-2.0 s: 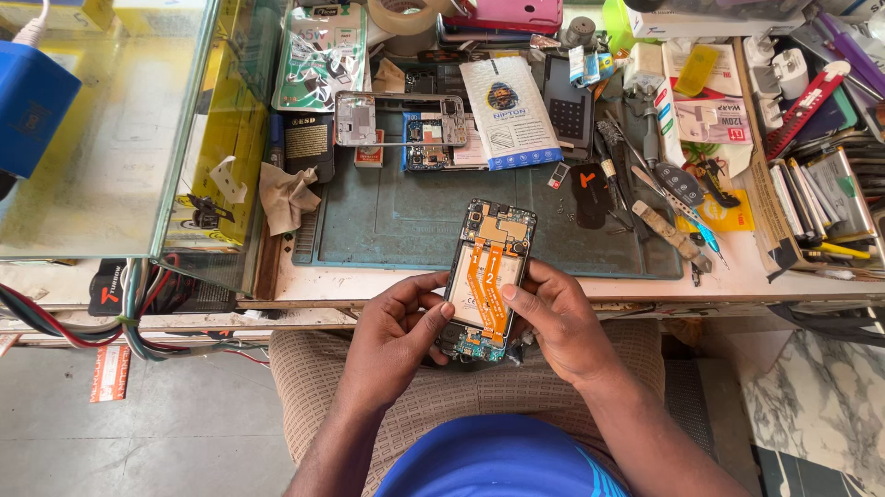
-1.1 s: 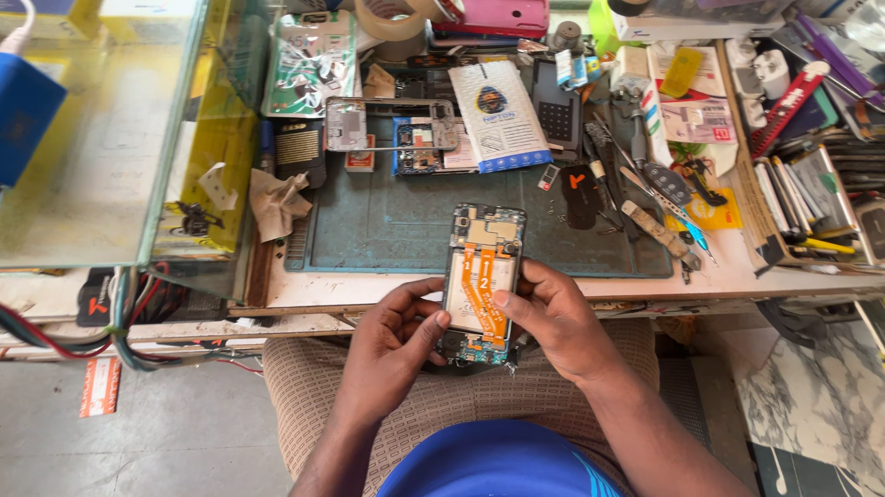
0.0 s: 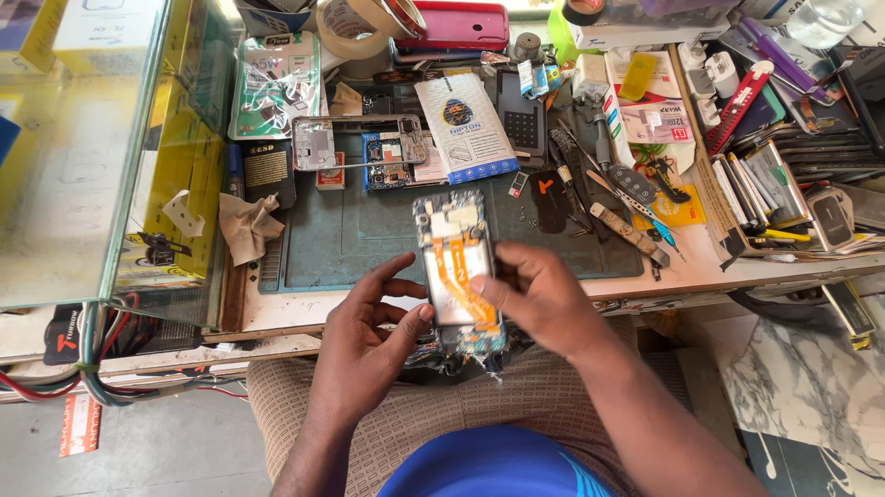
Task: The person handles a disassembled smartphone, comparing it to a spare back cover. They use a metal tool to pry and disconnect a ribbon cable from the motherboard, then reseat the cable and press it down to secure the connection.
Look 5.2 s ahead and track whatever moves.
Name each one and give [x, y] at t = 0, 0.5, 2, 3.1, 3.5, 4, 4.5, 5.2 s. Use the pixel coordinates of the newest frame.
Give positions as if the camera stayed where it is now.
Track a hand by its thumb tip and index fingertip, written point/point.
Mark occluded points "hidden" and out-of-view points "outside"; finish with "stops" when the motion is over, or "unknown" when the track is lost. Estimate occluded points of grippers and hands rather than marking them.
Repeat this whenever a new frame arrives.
disassembled smartphone with orange ribbon cables: [460, 273] [473, 219] [444, 250] stops
white and blue padded pouch: [466, 127] [466, 127] [466, 127] [466, 127] [474, 124] [512, 132] [466, 194] [464, 249]
left hand: [428, 312]/[408, 260] [416, 308]/[405, 262] [389, 278]/[354, 235] [386, 282]/[361, 249] [386, 283]/[361, 249] [408, 276]/[375, 233] [483, 236]/[429, 119] [455, 302]/[496, 181]
right hand: [478, 287]/[464, 272] [489, 232]/[488, 224] [446, 248]/[425, 219] [460, 171]/[477, 128] [475, 150]/[507, 95] [503, 174]/[518, 139] [453, 277]/[467, 180] [513, 253]/[502, 239]

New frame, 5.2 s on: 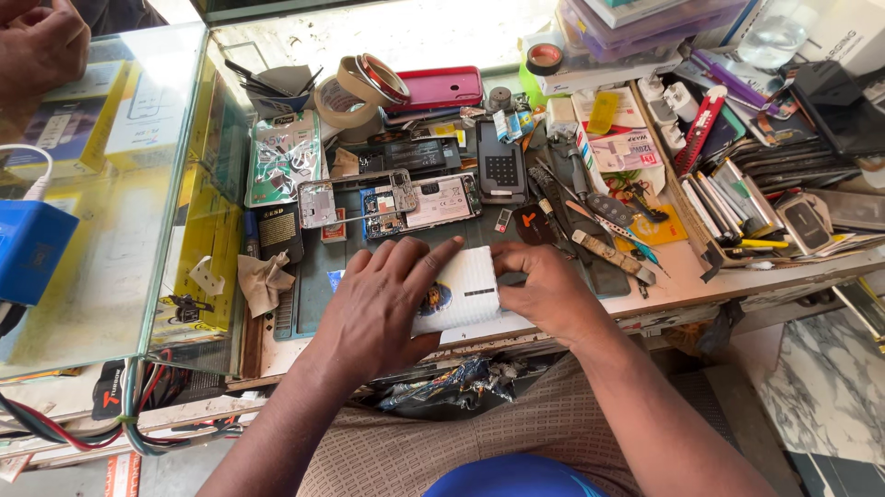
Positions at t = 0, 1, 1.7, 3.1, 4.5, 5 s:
white and blue padded pouch: [431, 294] [334, 176] [320, 166] stops
spare phone panel with green film: hidden [563, 222] [550, 240] [574, 267] [567, 284] [551, 282]
left hand: [433, 343]/[453, 231] [359, 228]/[326, 135] [484, 260]/[464, 251] [456, 278]/[462, 280] [393, 335]/[368, 273] [393, 336]/[372, 268]
right hand: [488, 292]/[477, 281] [616, 232]/[621, 211] [597, 253]/[608, 232] [559, 311]/[574, 223] [582, 318]/[560, 238] [575, 302]/[540, 241]

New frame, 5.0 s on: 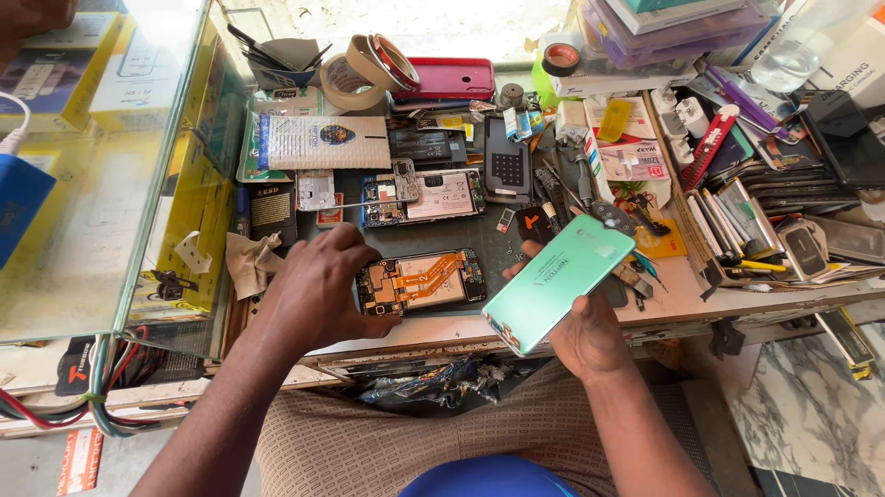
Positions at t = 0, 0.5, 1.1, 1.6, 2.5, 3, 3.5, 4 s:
disassembled smartphone with orange ribbon cables: [422, 282] [432, 301] [445, 276] [448, 279] [400, 421] [409, 427] [412, 417] [410, 415]
spare phone panel with green film: [559, 284] [555, 314] [544, 331] [511, 391] [455, 276] [429, 284] [419, 288] [413, 289]
left hand: [392, 326]/[374, 255] [387, 331]/[401, 248] [416, 257]/[413, 190] [445, 274]/[430, 232] [393, 410]/[381, 362] [403, 416]/[390, 371] [403, 409]/[391, 364] [405, 409]/[392, 365]
right hand: [584, 307]/[549, 241] [596, 331]/[521, 264] [558, 376]/[517, 283] [521, 458]/[483, 345] [462, 263]/[443, 253] [433, 284]/[428, 255] stops

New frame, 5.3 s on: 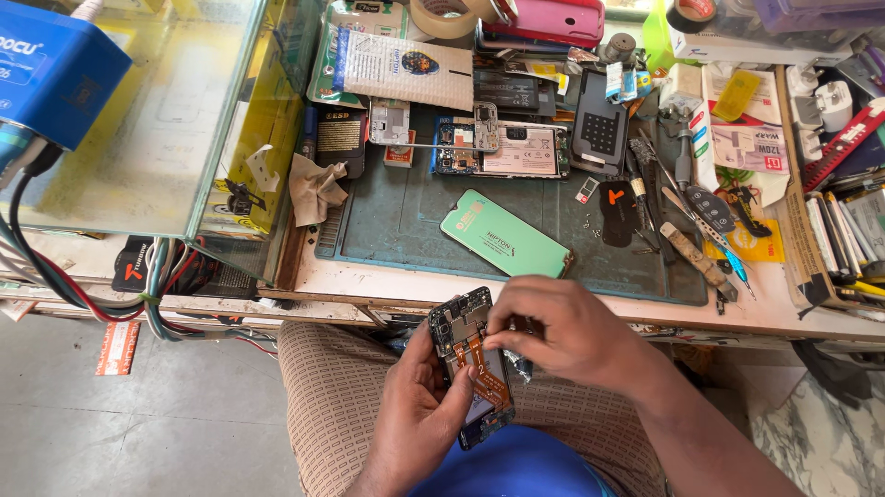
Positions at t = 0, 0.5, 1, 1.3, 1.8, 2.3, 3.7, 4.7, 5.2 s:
disassembled smartphone with orange ribbon cables: [472, 367] [453, 349] [434, 345] [423, 368] [431, 375] [424, 359] [452, 310] [465, 315] [468, 318]
spare phone panel with green film: [506, 240] [506, 240] [506, 240] [506, 240] [500, 241] [538, 219] [545, 289] [514, 298] [518, 299]
left hand: [473, 370]/[469, 333] [445, 339]/[424, 277] [466, 347]/[412, 278] [445, 352]/[413, 290] [452, 355]/[427, 293] [425, 337]/[430, 283] [457, 296]/[444, 233] [478, 322]/[456, 238] [480, 328]/[457, 240]
right hand: [486, 348]/[500, 329] [486, 375]/[476, 326] [455, 405]/[455, 343] [515, 263]/[534, 208] [500, 285]/[515, 205] [555, 229]/[545, 208] [531, 328]/[535, 241] [495, 328]/[501, 255] [498, 324]/[501, 255]

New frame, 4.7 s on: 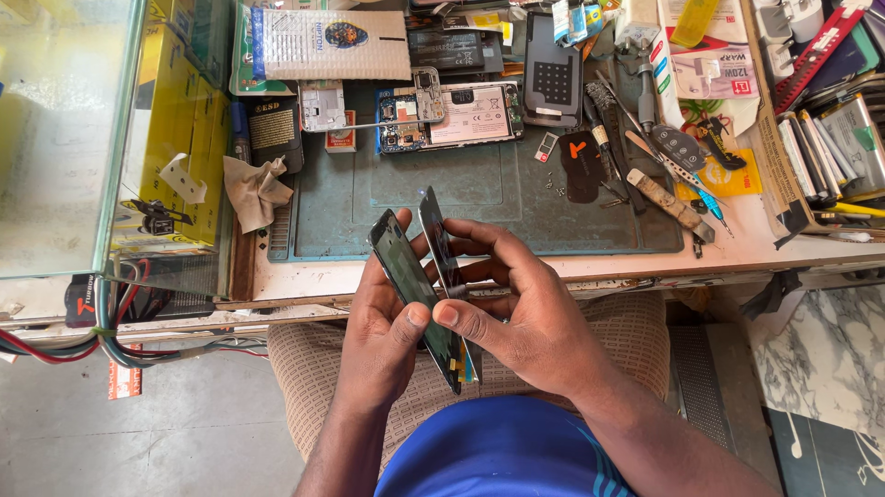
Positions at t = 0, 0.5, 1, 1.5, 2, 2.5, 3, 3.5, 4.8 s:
disassembled smartphone with orange ribbon cables: [416, 300] [419, 303] [419, 300] [421, 305] [420, 304] [425, 300] [432, 300] [435, 301] [422, 268]
spare phone panel with green film: [448, 280] [453, 281] [448, 280] [443, 283] [443, 279] [448, 287] [447, 287] [441, 296] [426, 266]
left hand: [420, 309]/[403, 217] [421, 316]/[405, 220] [424, 324]/[405, 215] [426, 331]/[411, 222] [429, 326]/[411, 226] [429, 311]/[409, 221] [439, 306]/[413, 221] [449, 310]/[413, 221] [402, 235]/[362, 190]
right hand: [441, 311]/[450, 229] [445, 306]/[450, 229] [441, 311]/[448, 228] [437, 311]/[444, 230] [430, 305]/[443, 230] [446, 312]/[444, 241] [453, 324]/[448, 245] [452, 339]/[440, 254] [436, 334]/[432, 257]

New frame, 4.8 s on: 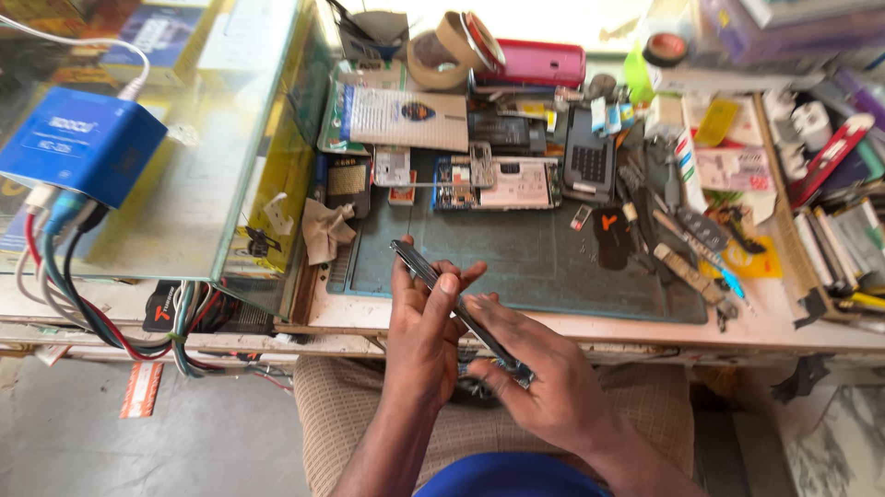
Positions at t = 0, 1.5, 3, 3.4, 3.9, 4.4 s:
disassembled smartphone with orange ribbon cables: [460, 312] [501, 287] [510, 310] stops
spare phone panel with green film: [465, 311] [505, 285] [513, 308] stops
left hand: [449, 281]/[410, 241] [489, 278]/[466, 239] [470, 278]/[472, 239] [469, 275]/[473, 239] [468, 278]/[473, 241] [470, 275]/[466, 237]
right hand: [469, 374]/[474, 302] [486, 291]/[498, 266] [503, 290]/[490, 274] [509, 290]/[497, 278] [512, 294]/[500, 279] [522, 320]/[503, 284]

